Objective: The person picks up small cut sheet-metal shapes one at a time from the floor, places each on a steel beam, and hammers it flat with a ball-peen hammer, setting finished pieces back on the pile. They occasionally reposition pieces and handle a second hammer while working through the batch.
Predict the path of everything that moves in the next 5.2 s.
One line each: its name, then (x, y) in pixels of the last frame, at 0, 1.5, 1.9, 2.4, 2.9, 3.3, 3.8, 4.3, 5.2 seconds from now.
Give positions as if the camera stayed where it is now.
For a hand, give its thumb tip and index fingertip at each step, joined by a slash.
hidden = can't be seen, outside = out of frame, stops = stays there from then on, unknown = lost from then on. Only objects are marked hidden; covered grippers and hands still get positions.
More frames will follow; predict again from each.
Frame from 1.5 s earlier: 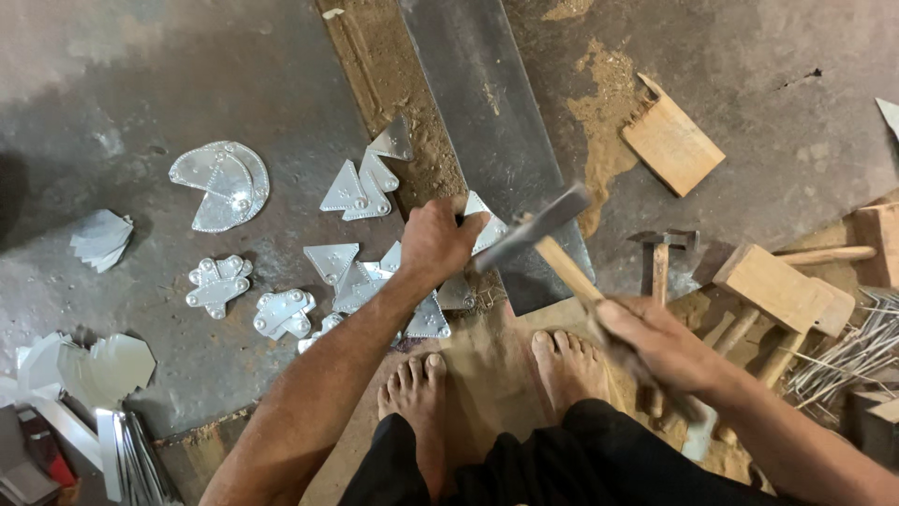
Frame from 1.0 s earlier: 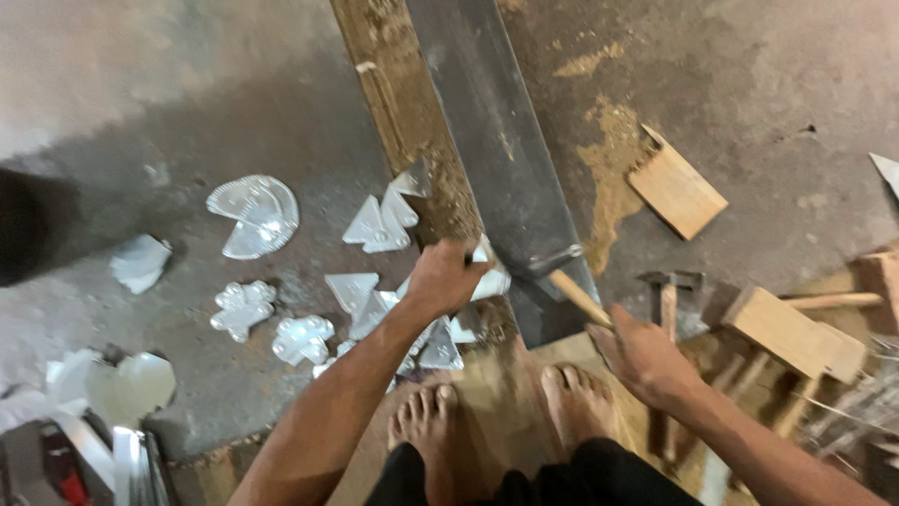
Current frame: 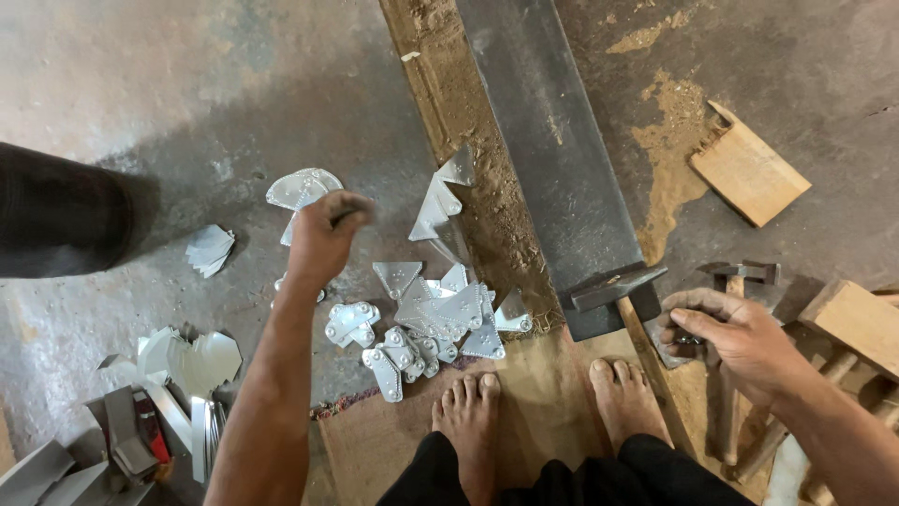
wooden-handled hammer: (639, 337) (639, 337) (639, 337) (660, 321) (637, 293) (641, 292) (653, 277) (643, 321) (650, 337)
triangular sheet-metal piece: (351, 214) (485, 221) (534, 239) (542, 244) (542, 242) (542, 244) (540, 244) (501, 303) (464, 307)
triangular sheet-metal piece: hidden (420, 193) (420, 193) (420, 193) (420, 193) (420, 193) (420, 193) (420, 193) (369, 200)
left hand: (364, 214)/(367, 203) (485, 231)/(473, 196) (535, 243)/(529, 246) (540, 253)/(528, 256) (540, 251)/(533, 251) (538, 254)/(531, 256) (536, 249)/(532, 246) (498, 303)/(494, 292) (393, 195)/(387, 202)
right hand: (683, 312)/(667, 308) (543, 254)/(552, 250) (651, 321)/(652, 309) (684, 346)/(699, 359) (654, 328)/(677, 328) (650, 323)/(676, 324) (678, 315)/(680, 334) (649, 348)/(654, 364) (693, 308)/(681, 299)

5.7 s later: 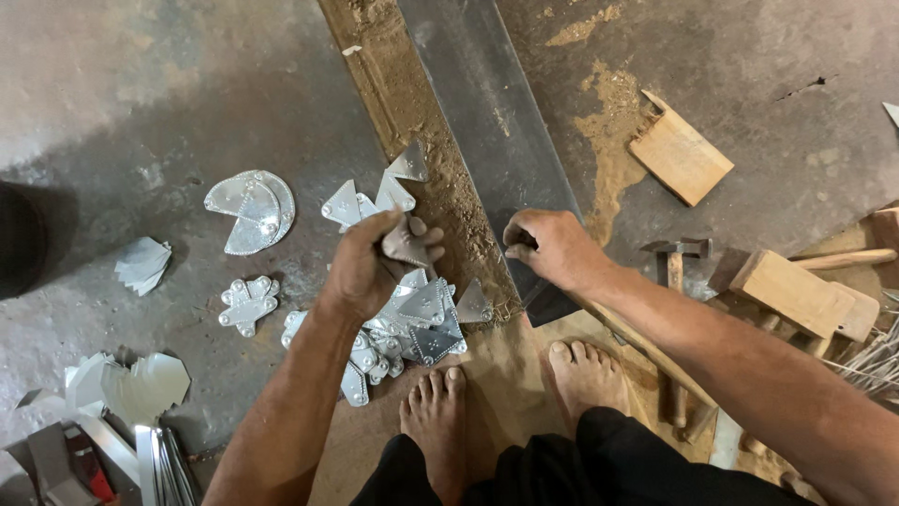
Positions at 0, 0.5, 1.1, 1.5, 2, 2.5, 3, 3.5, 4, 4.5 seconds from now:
wooden-handled hammer: (618, 327) (618, 327) (600, 280) (586, 284) (641, 250) (589, 293) (590, 312) (590, 312) (590, 312) (604, 285)
triangular sheet-metal piece: (403, 246) (493, 237) (497, 238) (499, 238) (498, 239) (432, 298) (432, 298) (432, 298) hidden hidden
triangular sheet-metal piece: (341, 205) (341, 205) (341, 205) (341, 205) (341, 205) (341, 205) (335, 215) (430, 224) (486, 236) (497, 234)
left hand: (397, 213)/(420, 223) (491, 240)/(487, 239) (494, 243)/(487, 242) (496, 243)/(487, 245) (495, 243)/(484, 238) (406, 245)/(397, 234) (346, 214)/(332, 215) (424, 231)/(412, 204) (490, 231)/(483, 232) (494, 231)/(480, 231)
right hand: (500, 251)/(503, 238) (598, 309)/(620, 305) (625, 317)/(642, 317) (616, 319)/(633, 319) (660, 287)/(661, 302) (613, 326)/(620, 339) (591, 361)/(573, 364) (510, 248)/(517, 241) (594, 303)/(613, 301) (631, 319)/(649, 320)

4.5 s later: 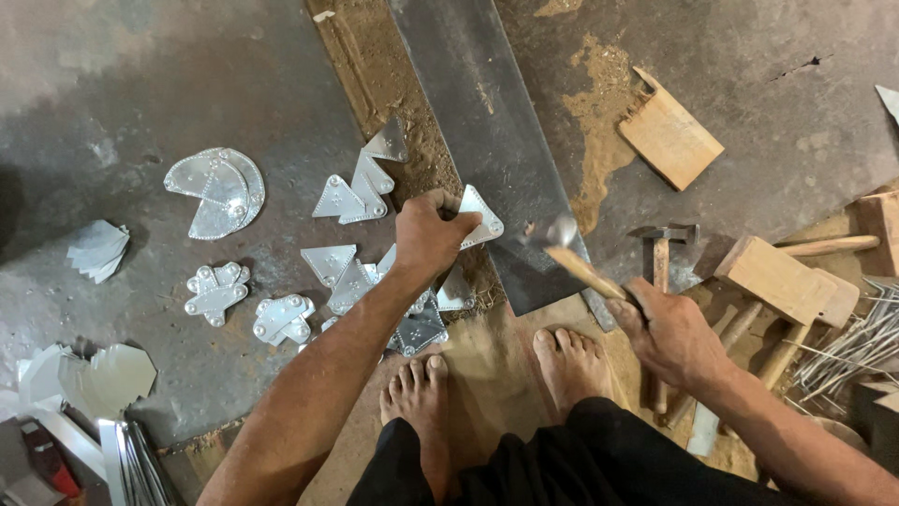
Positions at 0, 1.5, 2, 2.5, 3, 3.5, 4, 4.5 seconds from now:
wooden-handled hammer: (590, 277) (574, 293) (587, 316) (587, 316) (587, 316) (588, 295) (578, 269) (562, 250)
triangular sheet-metal piece: (479, 219) (409, 291) (409, 291) (409, 291) hidden hidden hidden hidden
triangular sheet-metal piece: (336, 198) (336, 198) (321, 201) (409, 226) (455, 215) (471, 222) stops
left hand: (477, 215)/(462, 215) (397, 221)/(384, 209) (334, 200)/(322, 178) (405, 220)/(417, 216) (461, 210)/(458, 213) (475, 219)/(470, 224) stops
right hand: (616, 308)/(634, 308) (588, 320)/(594, 340) (618, 279)/(604, 272) (532, 243)/(522, 239) (520, 216)/(519, 217) (604, 327)/(623, 332) (585, 290)/(604, 303) (577, 282)/(607, 290)

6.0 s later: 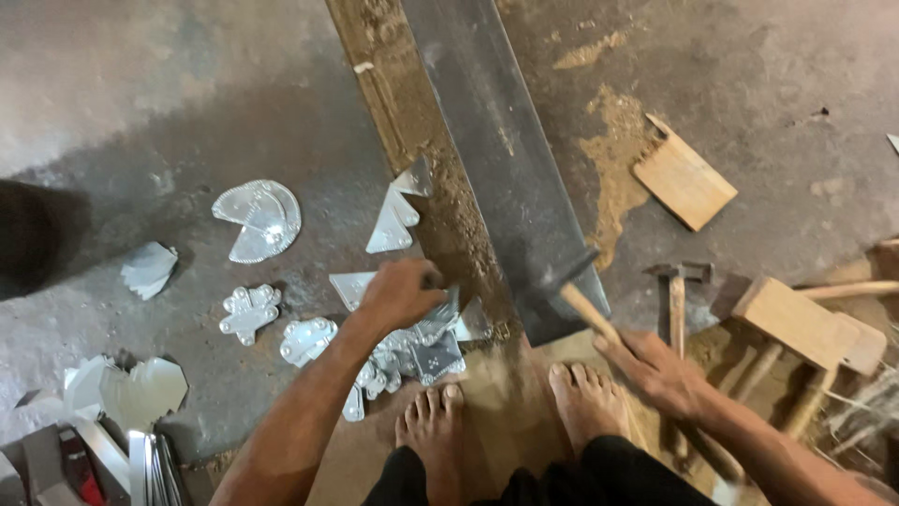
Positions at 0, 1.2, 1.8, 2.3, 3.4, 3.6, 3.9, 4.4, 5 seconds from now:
wooden-handled hammer: (593, 316) (604, 344) stops
triangular sheet-metal piece: (388, 232) (350, 229) (350, 230) (414, 257) (358, 221) (360, 221) (371, 232) (493, 292) (550, 348)
left hand: (444, 287)/(436, 273) (363, 244)/(326, 215) (347, 225)/(350, 225) (412, 221)/(445, 225) (380, 241)/(356, 195) (378, 241)/(355, 195) (383, 236)/(372, 218) (491, 299)/(489, 276) (551, 361)/(560, 322)
right hand: (599, 340)/(614, 366) (626, 323)/(617, 315) (549, 272)/(553, 266) (547, 253)/(549, 256) (643, 304)/(644, 312) (646, 312)/(647, 319) (624, 328)/(628, 322) (596, 319)/(590, 307) (549, 339)/(537, 346)

